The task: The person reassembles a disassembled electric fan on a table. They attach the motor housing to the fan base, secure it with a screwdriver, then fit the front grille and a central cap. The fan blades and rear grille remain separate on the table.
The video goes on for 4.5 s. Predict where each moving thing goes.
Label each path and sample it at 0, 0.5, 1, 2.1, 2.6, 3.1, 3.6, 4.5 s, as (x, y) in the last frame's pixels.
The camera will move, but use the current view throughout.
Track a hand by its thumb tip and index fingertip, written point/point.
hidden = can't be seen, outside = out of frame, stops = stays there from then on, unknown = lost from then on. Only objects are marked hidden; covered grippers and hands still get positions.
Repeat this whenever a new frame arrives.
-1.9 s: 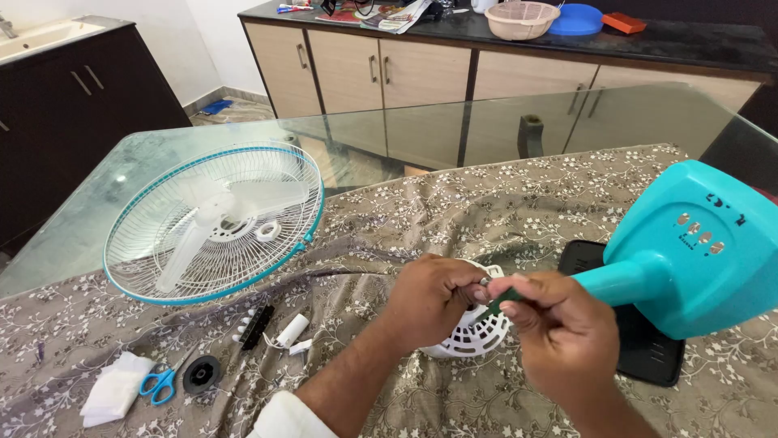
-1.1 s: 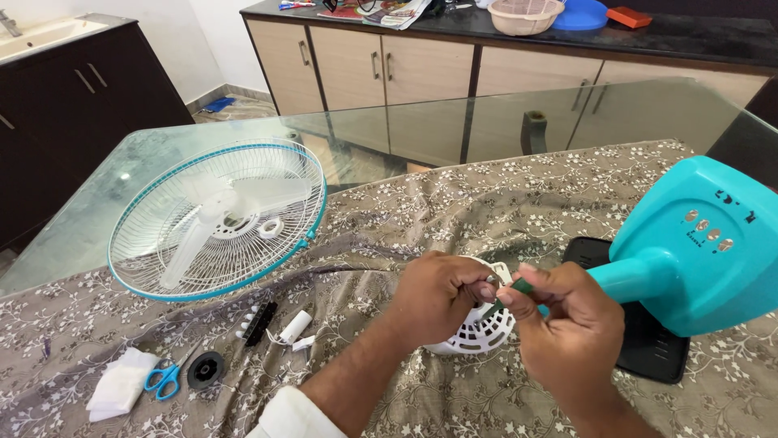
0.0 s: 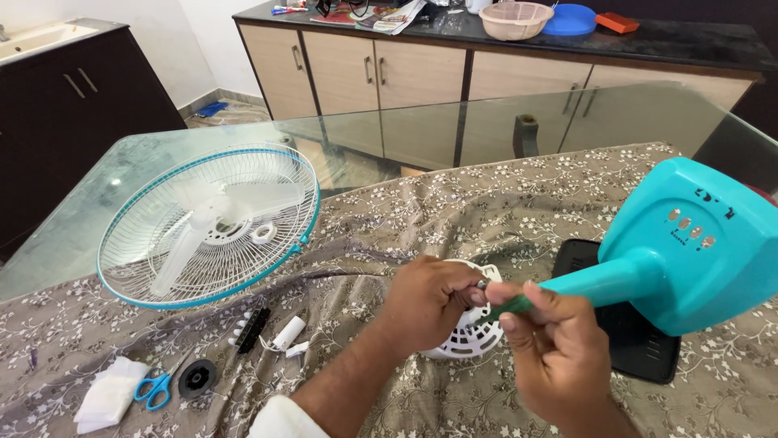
green screwdriver: (506, 309) (507, 306) (528, 308) (480, 359) (457, 399) (500, 401) (548, 384) (475, 394)
left hand: (471, 294)/(477, 295) (479, 303)/(479, 300) (480, 297)/(478, 296) (476, 337)/(491, 325) (463, 359)/(476, 337) (464, 365)/(474, 353) (474, 393)/(468, 355) (446, 408)/(443, 400)
right hand: (507, 325)/(527, 296) (500, 319)/(524, 295) (516, 314)/(560, 303) (488, 330)/(467, 341) (481, 317)/(449, 324) (492, 330)/(477, 340) (578, 336)/(561, 349) (518, 363)/(491, 370)

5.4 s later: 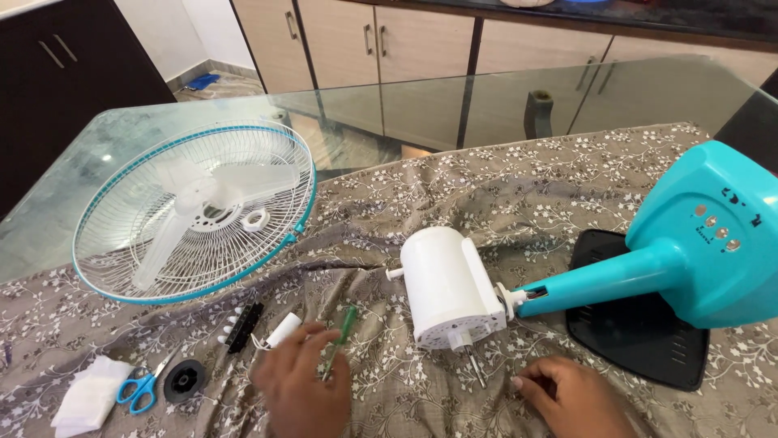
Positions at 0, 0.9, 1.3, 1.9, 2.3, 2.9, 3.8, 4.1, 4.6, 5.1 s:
teal fan stand with white motor housing: (636, 270) (634, 269) (636, 272) (629, 268) (618, 265) stops
left hand: (340, 352)/(333, 336) (463, 340)/(482, 352) (454, 302)/(465, 317) (452, 305)/(463, 317) (444, 302)/(454, 314) (438, 299)/(449, 310) (438, 298)/(447, 312) stops
right hand: (514, 383)/(523, 381) (512, 383)/(520, 368) (513, 368)/(518, 367) (521, 355)/(522, 366) (522, 318)/(518, 311) (440, 270)/(454, 251) (467, 296)/(462, 289) (460, 283)/(459, 280) (440, 290)/(446, 288) (435, 280)/(435, 271)

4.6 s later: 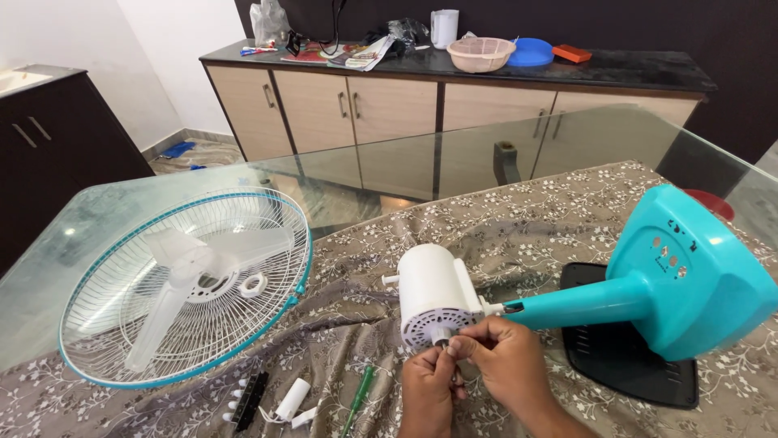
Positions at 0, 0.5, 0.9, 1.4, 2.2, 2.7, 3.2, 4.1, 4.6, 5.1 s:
right hand: (455, 341)/(459, 338) (450, 331)/(448, 322) (443, 328)/(445, 320) (441, 320)/(455, 323) (436, 332)/(448, 329) (438, 331)/(449, 329) (437, 332)/(449, 332) (438, 331)/(450, 332) (443, 325)/(468, 311) (441, 327)/(467, 310)

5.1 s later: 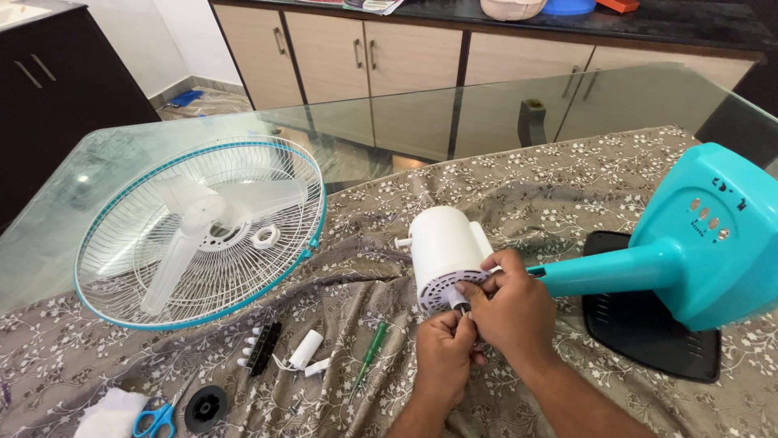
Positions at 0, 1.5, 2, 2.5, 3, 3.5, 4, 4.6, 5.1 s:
green screwdriver: (370, 353) (345, 366) (476, 321) (473, 317) (474, 317) (473, 311) (477, 309) (483, 318) (483, 314)
right hand: (458, 285)/(487, 270) (376, 367)/(371, 356) (477, 338)/(479, 315) (475, 335)/(477, 317) (478, 330)/(481, 315) (485, 331)/(488, 322) (482, 313)/(488, 326) (493, 307)/(489, 322) (483, 324)/(487, 327)

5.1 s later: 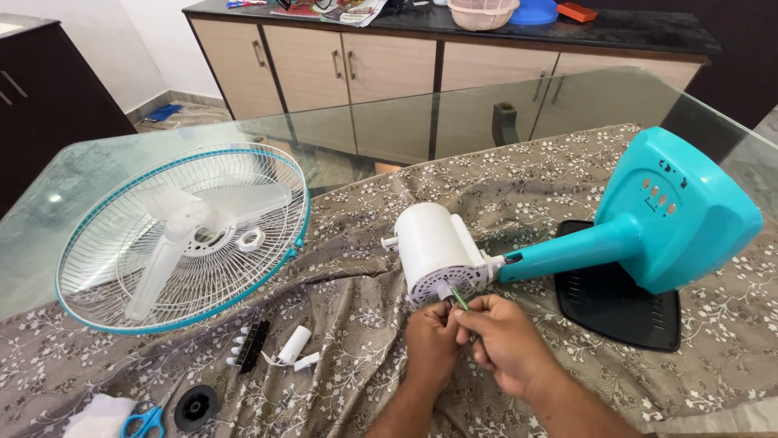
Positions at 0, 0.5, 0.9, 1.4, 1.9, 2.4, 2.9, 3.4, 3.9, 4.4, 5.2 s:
green screwdriver: (462, 302) (481, 304) (477, 307) (477, 301) (477, 306) (468, 304) (466, 297) (476, 307) (473, 304) (495, 311) (556, 323)
left hand: (461, 308)/(469, 322) (471, 310)/(478, 327) (475, 314)/(481, 332) (474, 313)/(480, 329) (472, 312)/(479, 325) (471, 313)/(478, 329) (470, 313)/(475, 332) (469, 312)/(478, 324) (471, 314)/(479, 323) (472, 311)/(477, 326) (488, 363)/(479, 366)
right hand: (462, 311)/(466, 314) (478, 307)/(490, 307) (484, 299)/(482, 309) (477, 307)/(487, 303) (474, 314)/(486, 315) (471, 297)/(469, 307) (478, 308)/(485, 303) (474, 312)/(487, 311) (478, 291)/(473, 311) (502, 325)/(497, 322) (556, 307)/(542, 308)

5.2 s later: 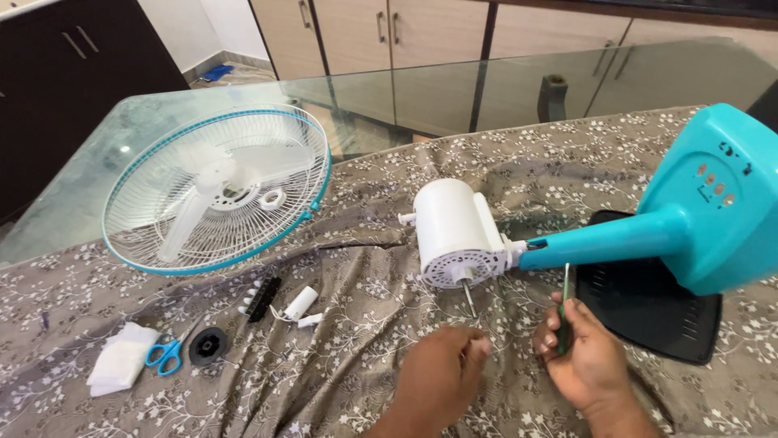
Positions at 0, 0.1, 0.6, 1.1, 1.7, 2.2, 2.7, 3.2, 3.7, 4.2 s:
teal fan stand with white motor housing: (638, 235) (638, 235) (638, 235) (638, 235) (638, 235) (638, 235) (638, 235) (650, 241) (670, 246) (677, 278)
green screwdriver: (564, 316) (577, 314) (558, 309) (529, 358) (444, 413) (394, 372) (347, 333) stops
small metal screw: hidden hidden hidden (510, 367) (444, 365) (509, 340) hidden hidden hidden hidden
left hand: (484, 346)/(476, 348) (505, 370)/(499, 355) (526, 392)/(528, 388) (506, 371)/(508, 366) (449, 371)/(452, 379) (366, 333)/(362, 322) (438, 320)/(455, 297) (470, 287)/(479, 289) (491, 231)/(495, 224) (480, 261)/(488, 244)
right hand: (571, 301)/(556, 300) (586, 299)/(569, 298) (557, 324)/(548, 308) (511, 356)/(519, 344) (465, 378)/(449, 363) (495, 343)/(496, 334) (530, 329)/(533, 326) (533, 329)/(534, 330) (537, 323)/(531, 322) (527, 341)/(528, 336)

